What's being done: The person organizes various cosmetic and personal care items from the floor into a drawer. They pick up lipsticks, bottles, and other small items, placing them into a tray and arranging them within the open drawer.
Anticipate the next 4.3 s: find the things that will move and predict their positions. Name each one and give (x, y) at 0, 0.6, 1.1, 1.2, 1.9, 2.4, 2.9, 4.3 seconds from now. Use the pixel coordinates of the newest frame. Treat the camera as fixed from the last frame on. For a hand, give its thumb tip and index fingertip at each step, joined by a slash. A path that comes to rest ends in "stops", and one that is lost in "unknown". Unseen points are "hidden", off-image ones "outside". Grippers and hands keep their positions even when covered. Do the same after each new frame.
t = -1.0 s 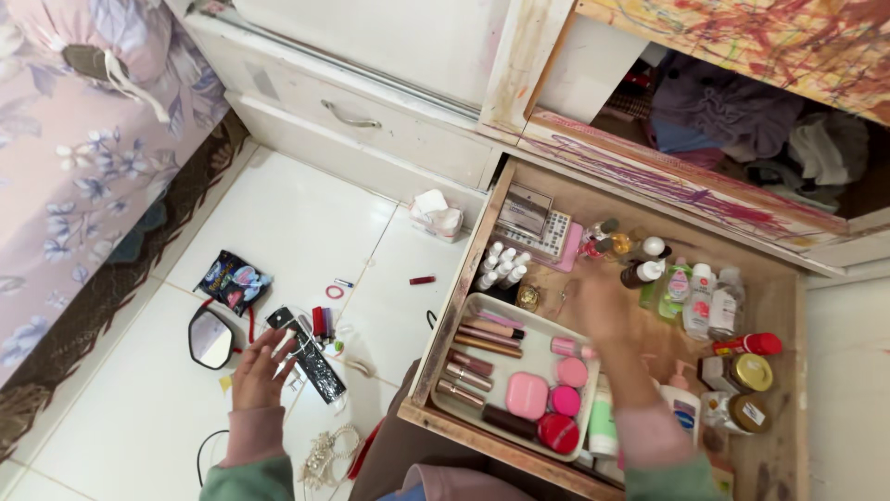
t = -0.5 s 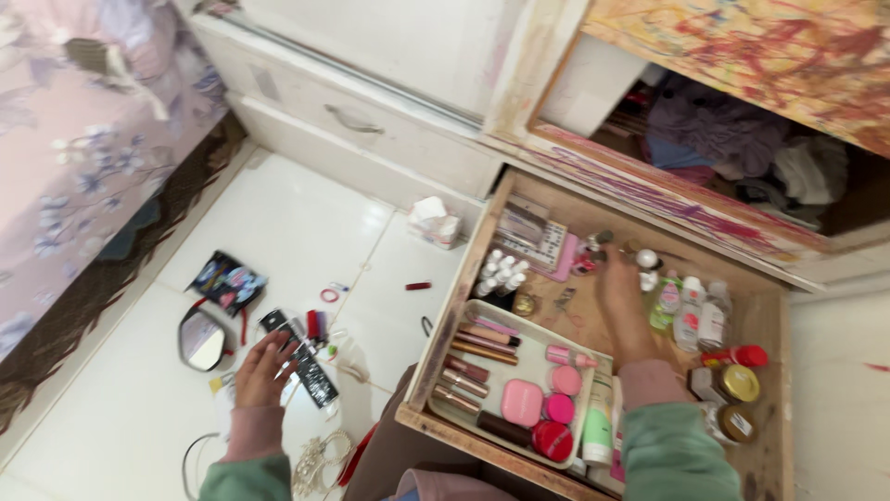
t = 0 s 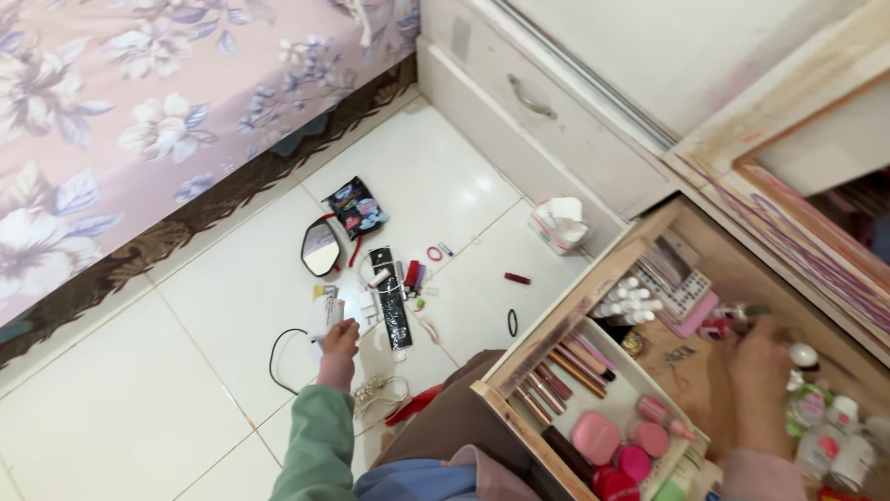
pearl headband and string bundle: (378, 397) (378, 397) (378, 397) (378, 397) (378, 397) (378, 397) (364, 343) (416, 333)
small white packet: (332, 309) (332, 309) (332, 309) (319, 309) (388, 336) (390, 336) (390, 336) hidden
left hand: (360, 312)/(357, 309) (303, 366)/(295, 362) (339, 337)/(288, 324) (337, 322)/(294, 312) (376, 332)/(350, 317) (362, 407)/(359, 382) (370, 344)/(366, 320) (385, 313)/(390, 279)
right hand: (731, 332)/(755, 326) (620, 363)/(668, 317) (600, 391)/(641, 342) (596, 396)/(634, 344) (590, 418)/(618, 371) (585, 421)/(609, 379) (586, 420)/(602, 382) (459, 365)/(451, 334)

